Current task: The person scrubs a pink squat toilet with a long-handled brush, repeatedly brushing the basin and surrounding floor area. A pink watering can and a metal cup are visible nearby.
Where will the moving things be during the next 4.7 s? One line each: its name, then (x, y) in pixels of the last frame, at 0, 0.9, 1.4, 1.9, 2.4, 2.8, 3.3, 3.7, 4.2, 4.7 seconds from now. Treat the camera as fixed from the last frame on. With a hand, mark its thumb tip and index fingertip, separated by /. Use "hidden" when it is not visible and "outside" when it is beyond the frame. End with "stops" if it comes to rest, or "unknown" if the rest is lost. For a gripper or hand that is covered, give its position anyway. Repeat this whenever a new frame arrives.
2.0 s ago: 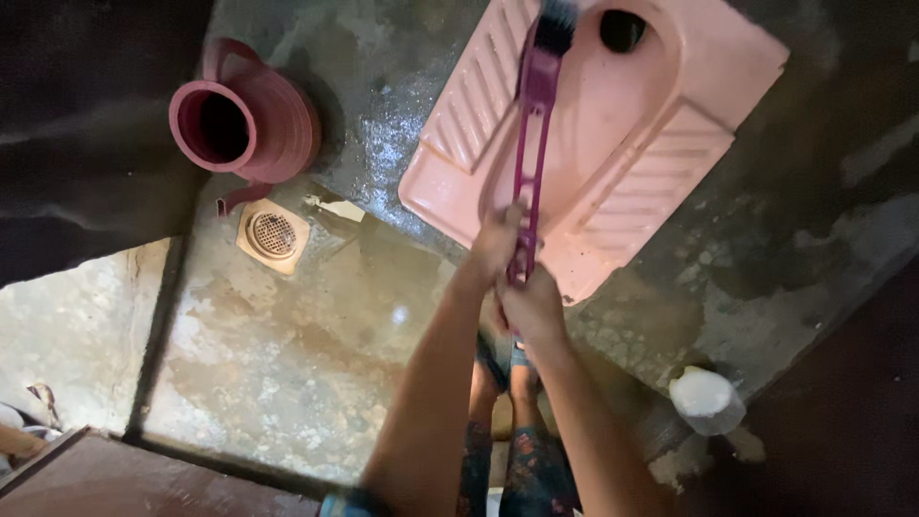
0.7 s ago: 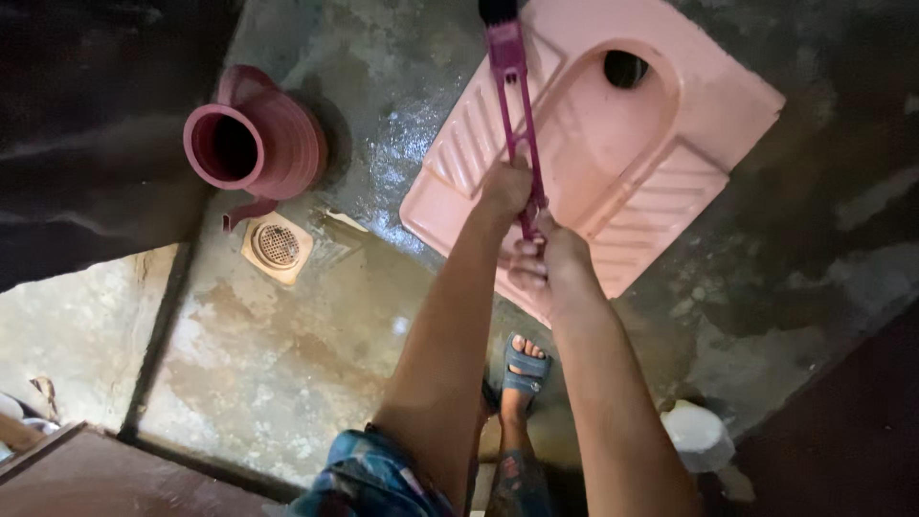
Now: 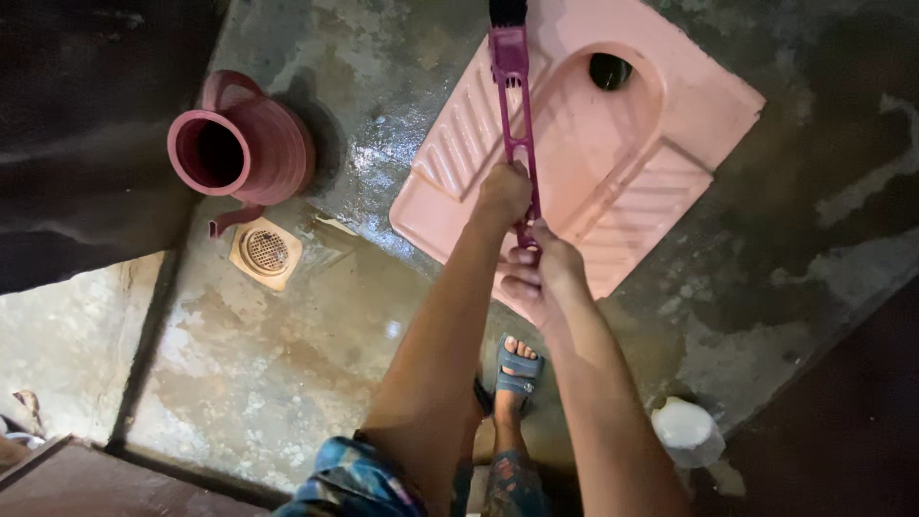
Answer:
purple long-handled toilet brush: (514, 103) (511, 172) (517, 175) (472, 298) (485, 227) (474, 289) (483, 257) (509, 313) (491, 313) (454, 322)
left hand: (517, 169)/(520, 193) (510, 237)/(509, 234) (526, 238)/(497, 226) (467, 347)/(459, 336) (478, 254)/(473, 251) (475, 323)/(464, 324) (482, 287)/(470, 287) (524, 331)/(506, 344) (490, 353)/(483, 365) (453, 358)/(451, 371)
right hand: (539, 224)/(521, 235) (517, 290)/(503, 318) (504, 293)/(490, 301) (468, 382)/(465, 413) (467, 295)/(458, 310) (454, 357)/(451, 377) (473, 326)/(465, 354) (512, 386)/(504, 397) (470, 405)/(458, 418) (440, 414)/(429, 429)

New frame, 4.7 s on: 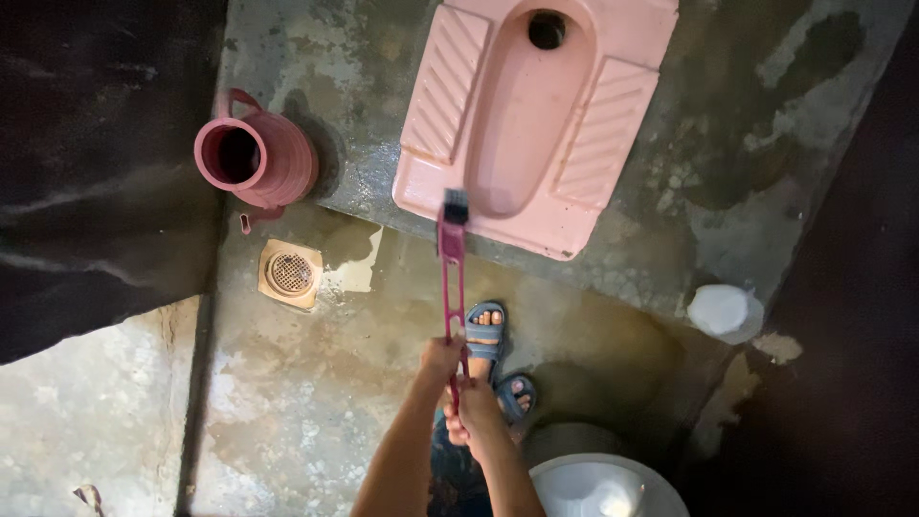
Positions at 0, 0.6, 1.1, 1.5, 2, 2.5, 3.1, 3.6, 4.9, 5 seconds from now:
purple long-handled toilet brush: (454, 294) (458, 294) (477, 314) (447, 299) (423, 277) (493, 292) (497, 295) (442, 276) (422, 268) (439, 280)
left hand: (463, 334)/(465, 349) (466, 317)/(454, 323) (467, 342)/(453, 347) (448, 328)/(439, 342) (419, 318)/(409, 330) (485, 328)/(465, 328) (484, 334)/(471, 320) (447, 333)/(436, 326) (465, 325)/(458, 324) (462, 326)/(455, 326)
right hand: (459, 379)/(451, 394) (470, 364)/(465, 338) (463, 385)/(452, 379) (449, 377)/(436, 370) (407, 352)/(396, 359) (470, 371)/(476, 354) (467, 365)/(477, 348) (452, 346)/(436, 352) (440, 343)/(434, 332) (449, 350)/(451, 331)

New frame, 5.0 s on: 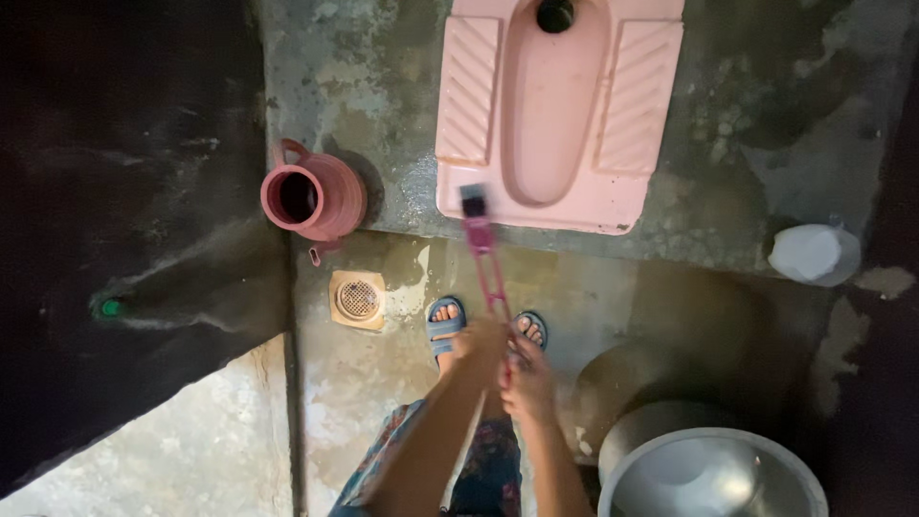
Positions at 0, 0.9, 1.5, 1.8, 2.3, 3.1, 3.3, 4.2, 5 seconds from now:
purple long-handled toilet brush: (491, 280) (548, 279) (519, 274) (523, 274) (534, 286) (521, 275) (456, 264) (497, 285) (562, 268)
left hand: (525, 323)/(519, 324) (553, 327)/(541, 327) (533, 319)/(520, 318) (531, 330)/(517, 329) (544, 342)/(527, 337) (502, 323)/(497, 326) (460, 305)/(450, 307) (497, 325)/(496, 337) (540, 321)/(525, 323)
right hand: (511, 353)/(510, 332) (557, 366)/(555, 352) (524, 356)/(530, 341) (533, 349)/(516, 362) (532, 369)/(531, 359) (498, 357)/(505, 343) (472, 347)/(464, 342) (502, 368)/(500, 358) (519, 358)/(533, 347)

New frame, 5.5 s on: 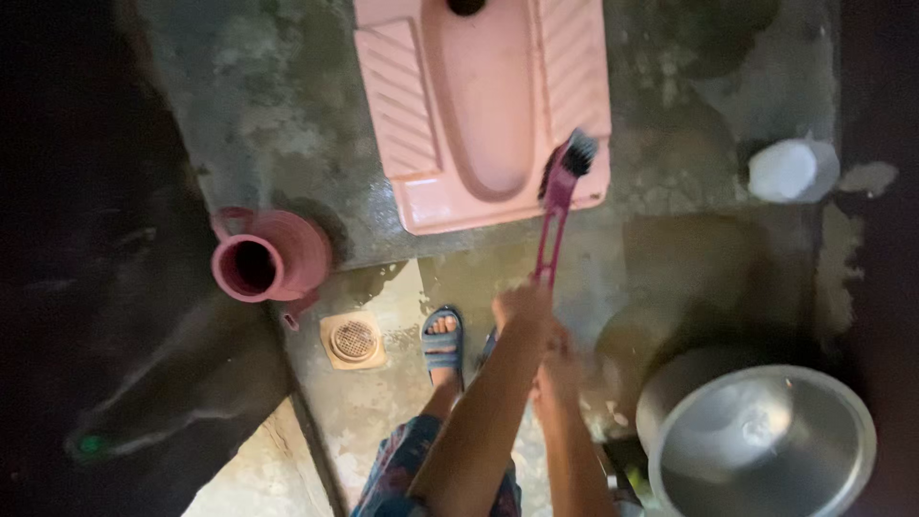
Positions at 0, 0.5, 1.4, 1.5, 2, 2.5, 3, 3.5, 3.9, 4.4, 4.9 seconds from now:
purple long-handled toilet brush: (550, 241) (542, 261) (512, 268) (470, 263) (502, 257) (479, 152) (477, 253) (471, 206) (463, 197) (472, 246) (465, 201)
left hand: (545, 300)/(538, 284) (553, 313)/(542, 317) (522, 315)/(512, 319) (490, 311)/(481, 316) (518, 312)/(502, 299) (499, 208)/(494, 209) (480, 294)/(477, 288) (476, 251)/(483, 259) (473, 239)/(475, 244) (478, 292)/(483, 300) (472, 256)/(479, 262)
right hand: (539, 350)/(552, 325) (557, 357)/(563, 339) (526, 346)/(526, 344) (504, 335)/(497, 339) (524, 351)/(524, 373) (526, 255)/(514, 265) (507, 340)/(501, 357) (489, 300)/(490, 311) (478, 279)/(481, 292) (495, 320)/(485, 342) (480, 290)/(481, 305)

